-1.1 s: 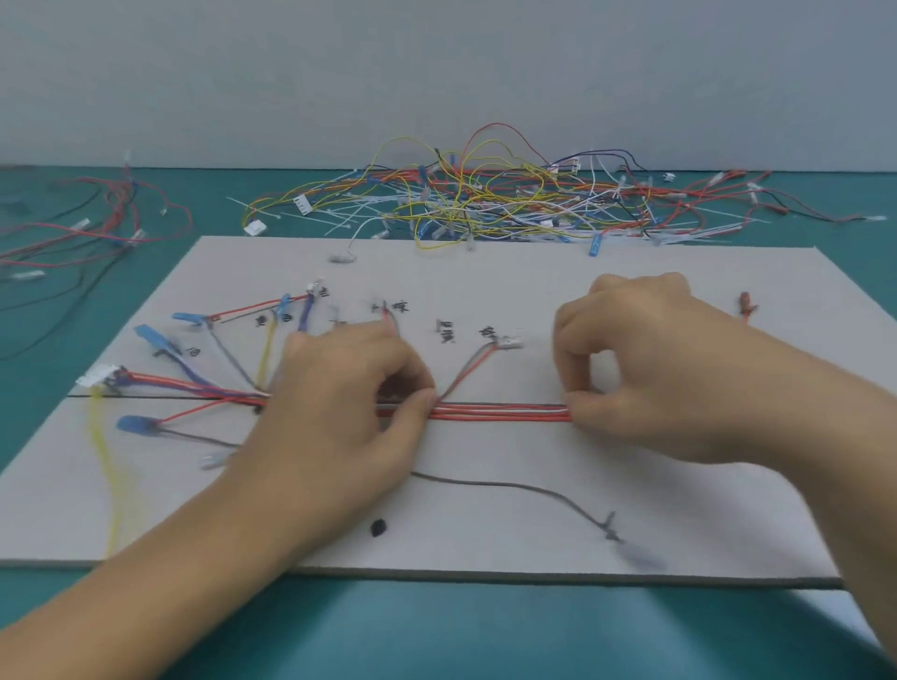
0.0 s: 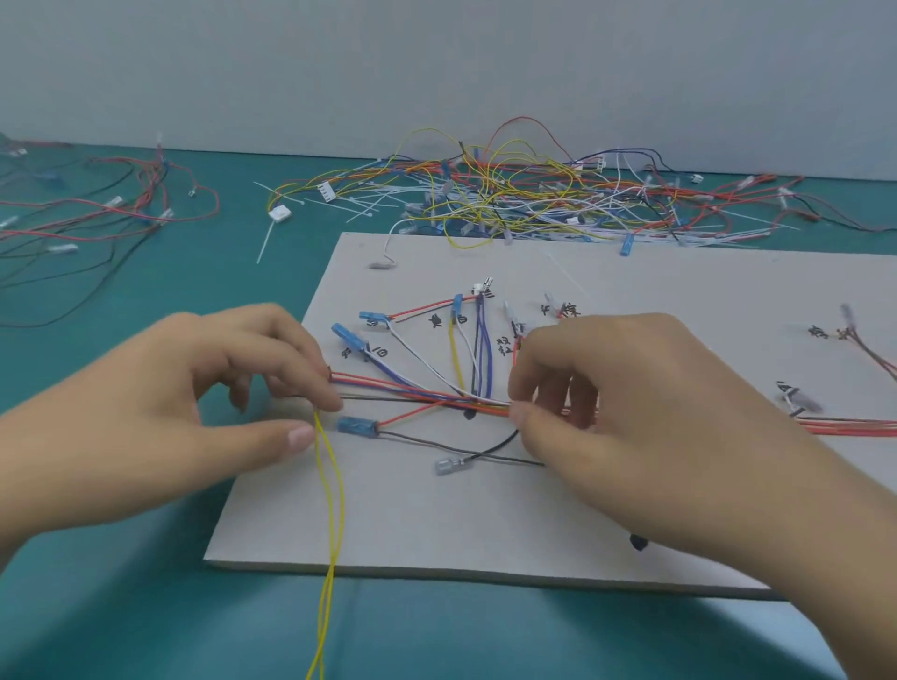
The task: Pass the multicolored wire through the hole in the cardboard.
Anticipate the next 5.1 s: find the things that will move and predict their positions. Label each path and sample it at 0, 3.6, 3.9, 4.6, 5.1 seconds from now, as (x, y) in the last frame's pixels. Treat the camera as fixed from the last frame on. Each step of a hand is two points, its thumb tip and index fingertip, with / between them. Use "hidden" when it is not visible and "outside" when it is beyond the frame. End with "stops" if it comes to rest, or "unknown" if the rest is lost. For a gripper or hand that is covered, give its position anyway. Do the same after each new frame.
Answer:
multicolored wire harness with yellow leads: (491, 407) (575, 415) stops
left hand: (320, 439)/(338, 407) (400, 389)/(400, 385) (419, 376)/(415, 384) (465, 406)/(452, 395) (388, 362)/(386, 338)

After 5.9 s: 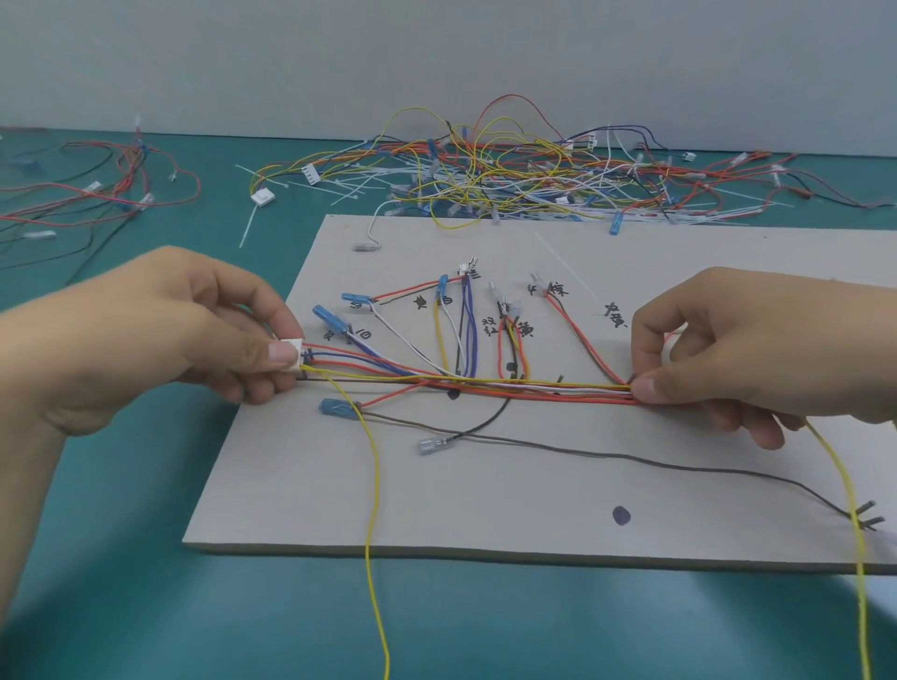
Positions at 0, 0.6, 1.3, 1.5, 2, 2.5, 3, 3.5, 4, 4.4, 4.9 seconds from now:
multicolored wire harness with yellow leads: (561, 388) (560, 389) (560, 389) (559, 388) (561, 390) (559, 389) (558, 389) (562, 390) (621, 391) (651, 397) (653, 395)
left hand: (286, 372)/(290, 348) (285, 373)/(293, 361) (285, 365)/(285, 363) (284, 362)/(283, 361) (299, 359)/(301, 365) (293, 352)/(283, 363) (301, 380)/(298, 353) (406, 328)/(412, 309) (604, 363)/(593, 369) (638, 363)/(630, 367) (635, 365)/(624, 377)
right hand: (629, 383)/(644, 384) (626, 383)/(640, 382) (624, 378)/(640, 382) (621, 379)/(638, 381) (624, 383)/(636, 384) (619, 381)/(631, 382) (622, 382)/(636, 383) (639, 382)/(666, 388) (633, 383)/(724, 363) (629, 349)/(674, 323) (681, 305)/(638, 296)

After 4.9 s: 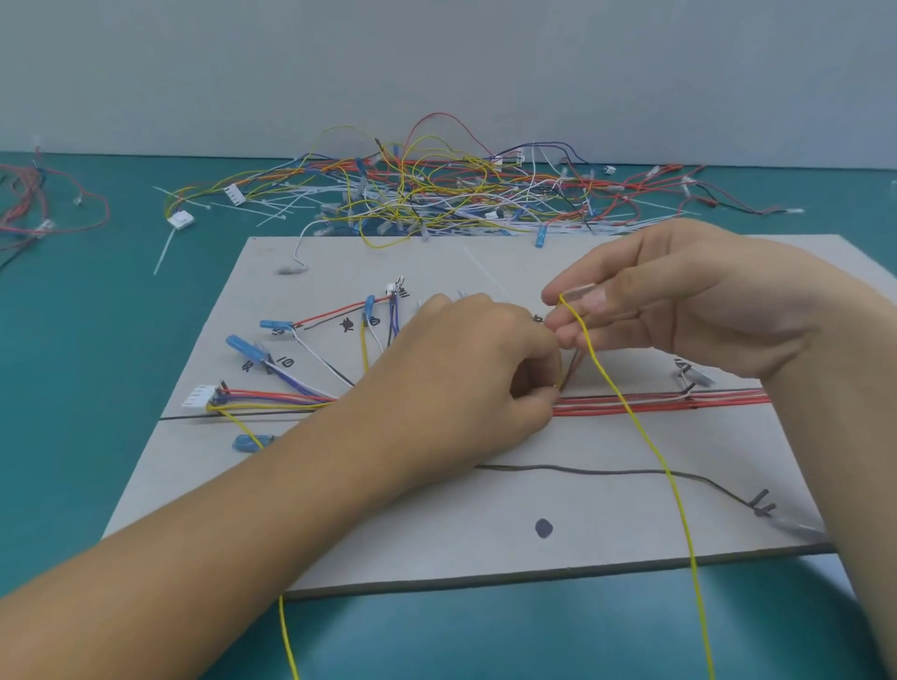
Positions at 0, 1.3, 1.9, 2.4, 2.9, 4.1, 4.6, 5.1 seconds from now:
multicolored wire harness with yellow leads: (572, 405) (522, 411) (507, 410) (502, 412) (513, 412) (523, 410) (478, 407) (273, 394)
left hand: (554, 377)/(545, 389) (484, 392)/(491, 405) (488, 387)/(491, 383) (497, 394)/(510, 397) (505, 401)/(495, 373) (503, 391)/(494, 397) (455, 389)/(445, 400) (175, 387)/(165, 385)
right hand: (590, 318)/(554, 310) (510, 305)/(505, 322) (493, 312)/(489, 304) (472, 451)/(511, 450) (520, 467)/(573, 468) (649, 400)/(653, 398) (636, 399)/(609, 402) (465, 377)/(477, 392)

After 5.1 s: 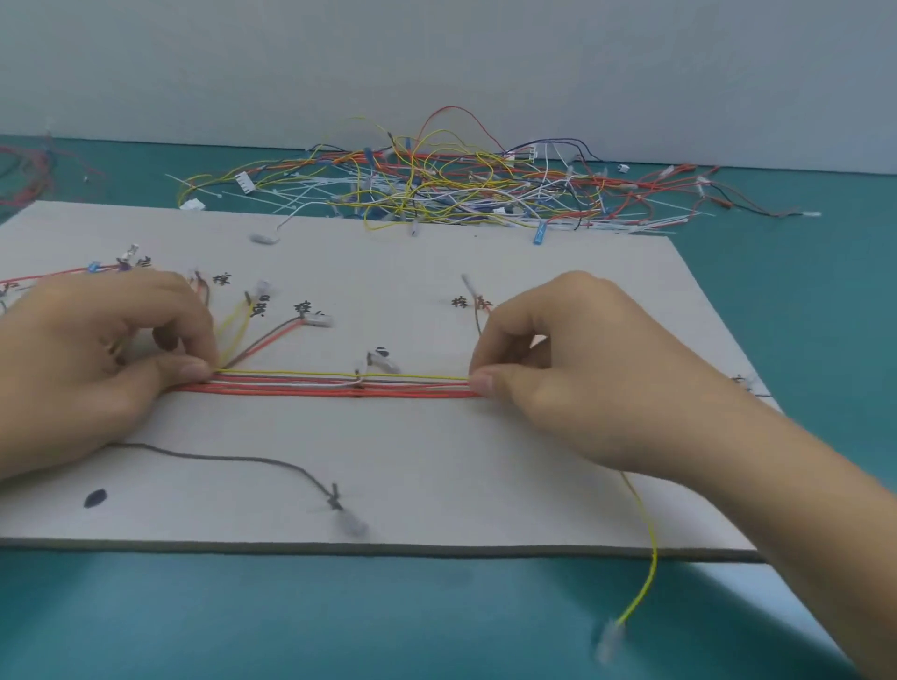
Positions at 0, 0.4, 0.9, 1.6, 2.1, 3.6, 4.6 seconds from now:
multicolored wire harness with yellow leads: (280, 383) (332, 387) (163, 373) (204, 376) (206, 376) (204, 379) (179, 374)
left hand: (184, 372)/(174, 371) (313, 365)/(314, 340) (492, 385)/(481, 387) (494, 383)/(493, 382) (505, 380)/(484, 335) (504, 378)/(494, 347) (447, 375)/(451, 387)
right hand: (473, 371)/(485, 386) (518, 392)/(524, 396) (555, 388)/(562, 397) (603, 391)/(631, 395) (611, 393)/(633, 401) (738, 389)/(738, 393) (692, 376)/(688, 381)

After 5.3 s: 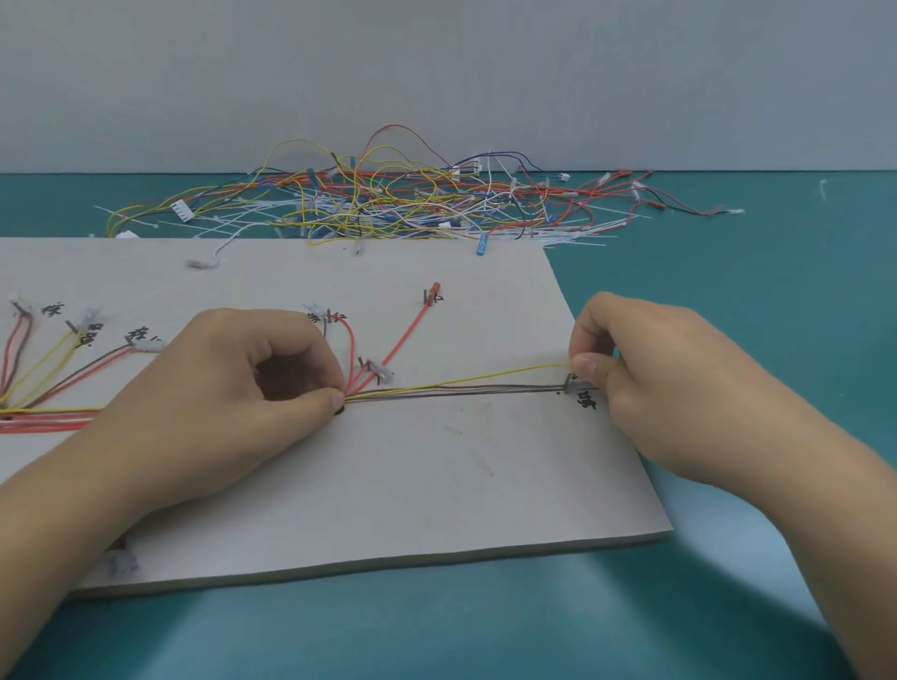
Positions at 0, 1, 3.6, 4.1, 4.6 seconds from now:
multicolored wire harness with yellow leads: (56, 419) (37, 420) (386, 423) (395, 420) (400, 417)
left hand: (337, 400)/(338, 391) (332, 402)/(339, 393) (145, 453)/(35, 428) (28, 547)/(36, 496) (80, 485)/(83, 450)
right hand: (579, 351)/(587, 363) (582, 369)/(581, 379) (475, 370)/(578, 376) (432, 408)/(445, 405) (450, 397)/(458, 406)

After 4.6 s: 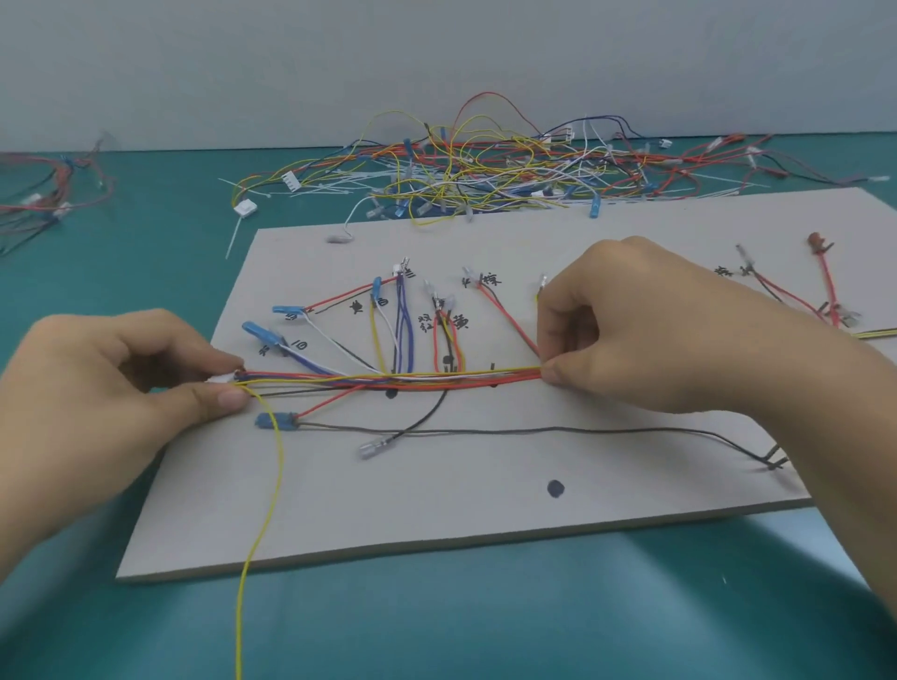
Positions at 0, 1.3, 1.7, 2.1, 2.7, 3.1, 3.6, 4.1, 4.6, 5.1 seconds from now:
multicolored wire harness with yellow leads: (498, 377) (442, 367) (405, 366) (541, 365) stops
left hand: (227, 412)/(221, 386) (304, 392)/(303, 376) (294, 365)/(301, 350) (331, 378)/(349, 371) (378, 388)/(384, 385) (373, 392)/(379, 379) (369, 396)/(375, 378) (396, 380)/(408, 364) (380, 321)/(385, 326) (384, 328)/(389, 332)
right hand: (550, 360)/(561, 368) (470, 373)/(459, 369) (440, 407)/(425, 398) (337, 501)/(346, 419) (623, 436)/(608, 399) (834, 423)/(784, 411) (830, 480)/(811, 447) (615, 384)/(581, 357) (456, 333)/(452, 328) (549, 257)/(526, 251)

